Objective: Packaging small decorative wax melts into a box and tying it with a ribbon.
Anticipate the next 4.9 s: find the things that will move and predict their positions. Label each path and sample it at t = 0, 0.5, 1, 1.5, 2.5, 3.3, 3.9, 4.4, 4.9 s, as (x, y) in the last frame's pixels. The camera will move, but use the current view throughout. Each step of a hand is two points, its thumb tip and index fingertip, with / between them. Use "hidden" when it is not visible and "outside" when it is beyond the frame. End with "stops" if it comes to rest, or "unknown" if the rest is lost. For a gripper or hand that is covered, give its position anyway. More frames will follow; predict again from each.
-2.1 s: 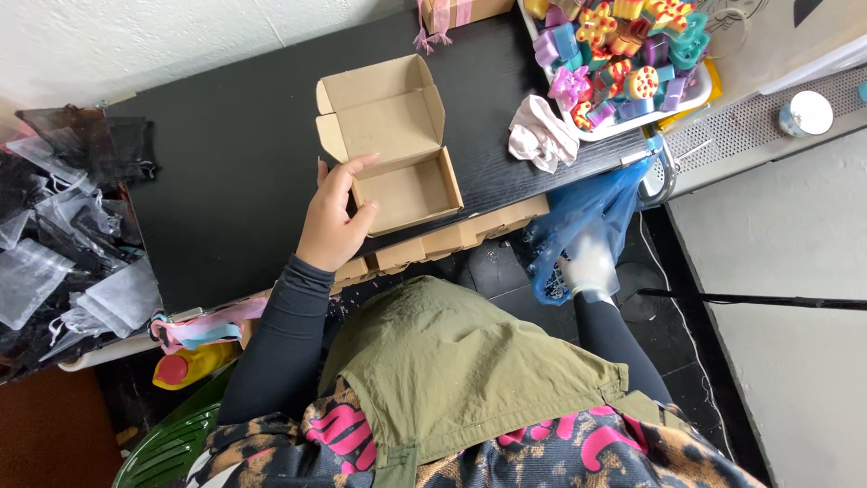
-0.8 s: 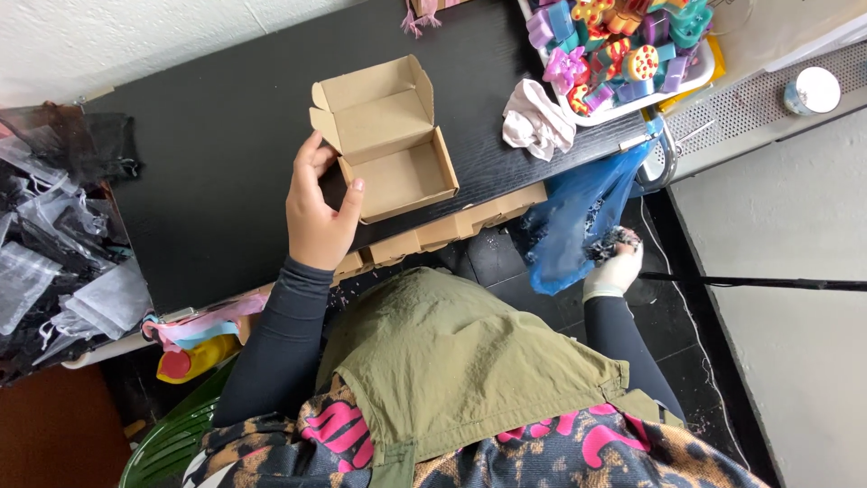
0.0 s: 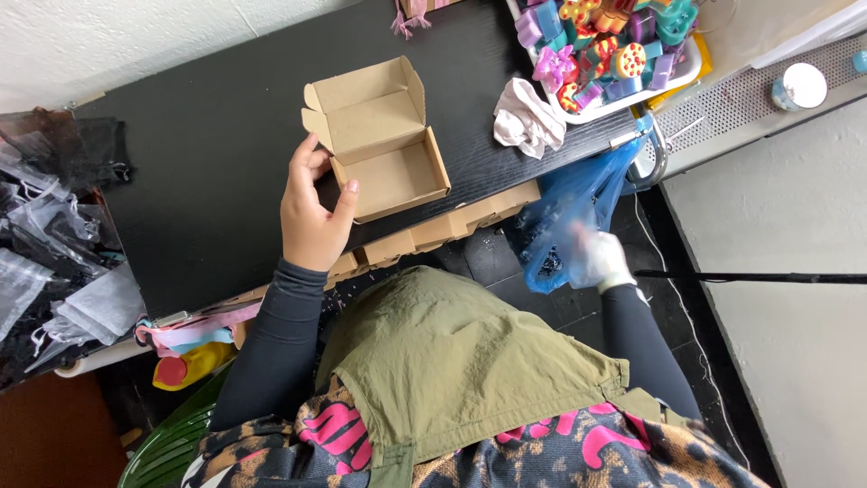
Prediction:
clump of dark shredded paper: hidden hidden hidden (578, 230) (577, 235) (564, 243) (575, 235) (561, 250) (581, 245)
blue plastic bag: (576, 217) (577, 212) (580, 209) (578, 208) (579, 214) (584, 210) (590, 202) stops
left hand: (355, 182)/(312, 136) (355, 181)/(312, 134) (354, 182)/(313, 136) (354, 181)/(313, 135) (541, 265)/(538, 253) (538, 265)/(528, 252) (550, 275)/(547, 229) (539, 257)/(537, 250) (545, 255)/(533, 252)
right hand: (577, 241)/(574, 237) (556, 255)/(554, 243) (542, 251)/(541, 245) (581, 232)/(577, 227) (575, 222)/(577, 220) (548, 241)/(553, 229) (589, 217)/(585, 205) (552, 261)/(553, 241) (583, 230)/(576, 232)

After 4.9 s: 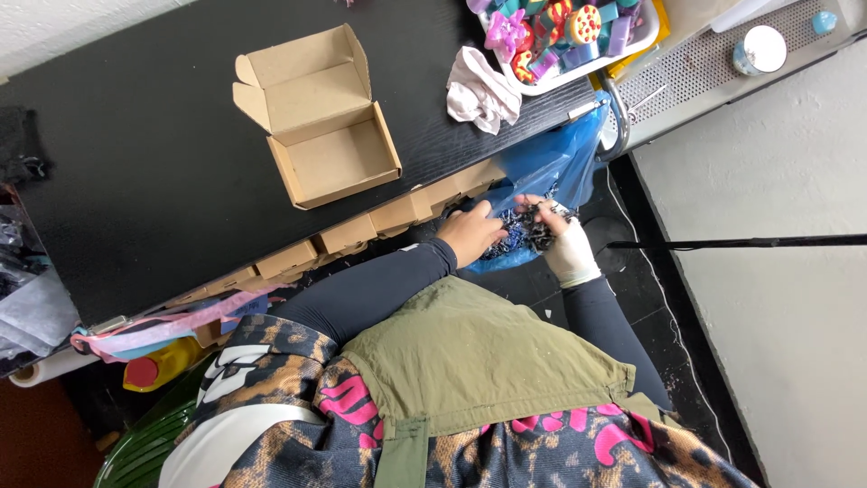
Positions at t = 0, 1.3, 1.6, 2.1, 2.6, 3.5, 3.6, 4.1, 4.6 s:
clump of dark shredded paper: (538, 224) (556, 226) (482, 232) hidden hidden hidden hidden (371, 198) (324, 178)
blue plastic bag: (546, 176) (539, 180) (513, 202) stops
left hand: (506, 236)/(494, 234) (501, 241)/(514, 221) (447, 179)/(502, 200) (366, 187)/(340, 164) (273, 195)/(315, 124) (295, 213)/(356, 155) (233, 215)/(280, 122) (372, 196)/(379, 171) (311, 192)/(309, 155)
right hand: (539, 209)/(533, 211) (565, 200)/(554, 182) (521, 201)/(485, 232) (399, 220)/(381, 180) (355, 309)/(326, 254) (355, 210)/(312, 164) (350, 254)/(309, 218) (372, 211)/(358, 97) (387, 197)/(384, 166)

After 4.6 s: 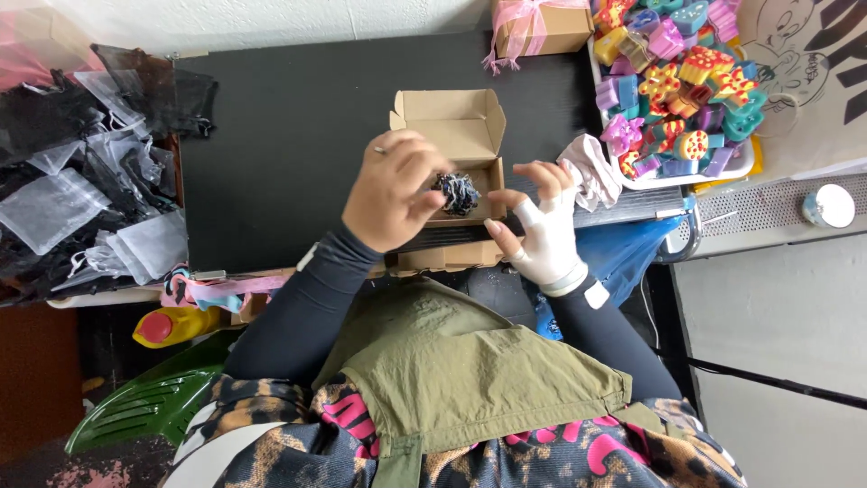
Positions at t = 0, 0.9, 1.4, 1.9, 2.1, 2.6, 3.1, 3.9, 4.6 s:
left hand: (447, 201)/(444, 168) (459, 269)/(444, 221) (437, 252)/(424, 203) (461, 244)/(441, 206) (442, 249)/(445, 199) (449, 221)/(425, 191) (453, 243)/(440, 198) (444, 244)/(422, 199) (436, 237)/(430, 228)
right hand: (487, 224)/(494, 196) (465, 251)/(468, 205) (472, 246)/(472, 209) (469, 243)/(477, 209) (470, 243)/(480, 206) (466, 247)/(472, 182) (468, 242)/(473, 208) (475, 239)/(489, 210) (462, 246)/(485, 191)

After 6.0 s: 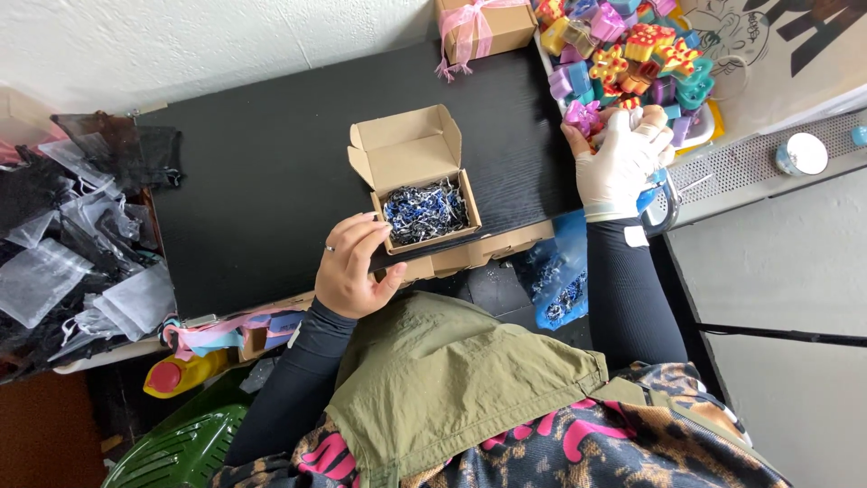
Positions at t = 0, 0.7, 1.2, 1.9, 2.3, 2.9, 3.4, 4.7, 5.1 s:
pale pink wiping cloth: (596, 146) (485, 243) (497, 240) (454, 264) (503, 235) (508, 213) (490, 247) (432, 269) (427, 263)
pink angel wax melt: (584, 117) (455, 275) (412, 269) (430, 294) (426, 291) (422, 274) (319, 239) (311, 235) (311, 235)
left hand: (405, 258)/(384, 227) (463, 309)/(466, 230) (419, 305)/(421, 216) (455, 317)/(434, 259) (443, 324)/(427, 259) (437, 309)/(423, 247) (339, 250)/(298, 225) (421, 263)/(395, 248) (406, 273)/(370, 208)
right hand: (563, 135)/(605, 119) (475, 290)/(469, 259) (495, 248)/(535, 176) (462, 289)/(446, 270) (512, 245)/(530, 208) (503, 214)/(520, 207) (511, 231)/(488, 210) (506, 278)/(427, 241) (457, 272)/(441, 247)

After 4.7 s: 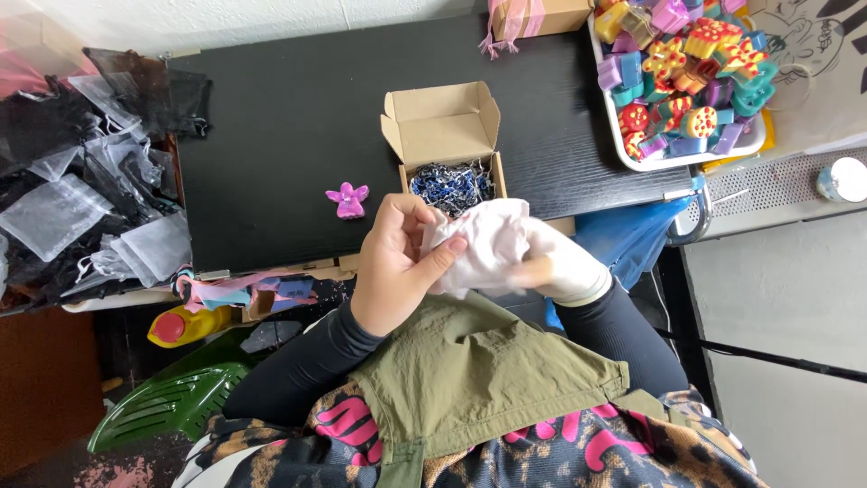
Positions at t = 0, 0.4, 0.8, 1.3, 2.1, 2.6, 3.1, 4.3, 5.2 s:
pale pink wiping cloth: (478, 247) (466, 241) (478, 259) (476, 270) (528, 243) (516, 210) (442, 260) (530, 228) (438, 285)
pink angel wax melt: (348, 199) (348, 199) (348, 199) (348, 199) (348, 199) (380, 224) (416, 245) (453, 290) (409, 238)
left hand: (455, 241)/(430, 222) (437, 250)/(405, 179) (409, 259)/(437, 259) (447, 267)/(442, 254) (357, 226)/(306, 175) (398, 246)/(381, 194) (440, 276)/(426, 223) (457, 297)/(460, 278) (390, 274)/(417, 229)
right hand: (552, 266)/(465, 219) (488, 256)/(473, 229) (525, 249)/(504, 250) (483, 293)/(470, 253) (515, 257)/(541, 213) (491, 216)/(520, 205) (465, 280)/(444, 279) (537, 218)/(537, 186) (460, 309)/(471, 318)

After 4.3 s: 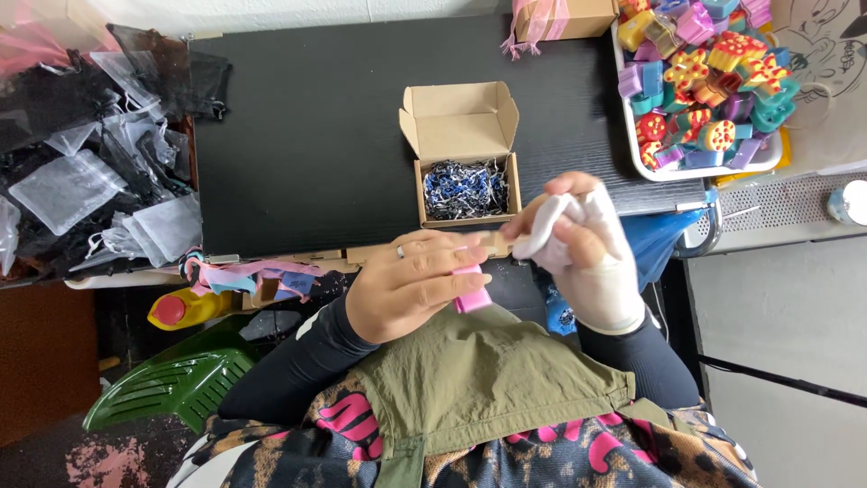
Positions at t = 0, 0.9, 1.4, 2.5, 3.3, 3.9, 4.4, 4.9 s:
pale pink wiping cloth: (549, 230) (454, 282) (662, 190) hidden hidden hidden hidden (682, 122)
pink angel wax melt: (470, 287) (431, 232) (367, 188) stops
lilac heart wax melt: (630, 80) (630, 80) (630, 80) (630, 80) (630, 80) (630, 80) (653, 72) (683, 62)
blue wax melt: (652, 77) (652, 77) (652, 77) (652, 77) (652, 77) (652, 77) (638, 83) (622, 89)
left hand: (471, 295)/(477, 276) (408, 268)/(436, 225) (379, 208)/(361, 173) (371, 207)/(362, 173) (373, 209)/(363, 177) (373, 210)/(362, 177) (373, 209)/(362, 177) (383, 212)/(358, 167)
right hand: (557, 221)/(558, 188) (474, 307)/(486, 317) (617, 178)/(629, 180) (719, 37)/(773, 3) (768, 18)/(803, 2) (674, 44)/(728, 25) (623, 103)/(626, 75) (703, 55)/(689, 35)

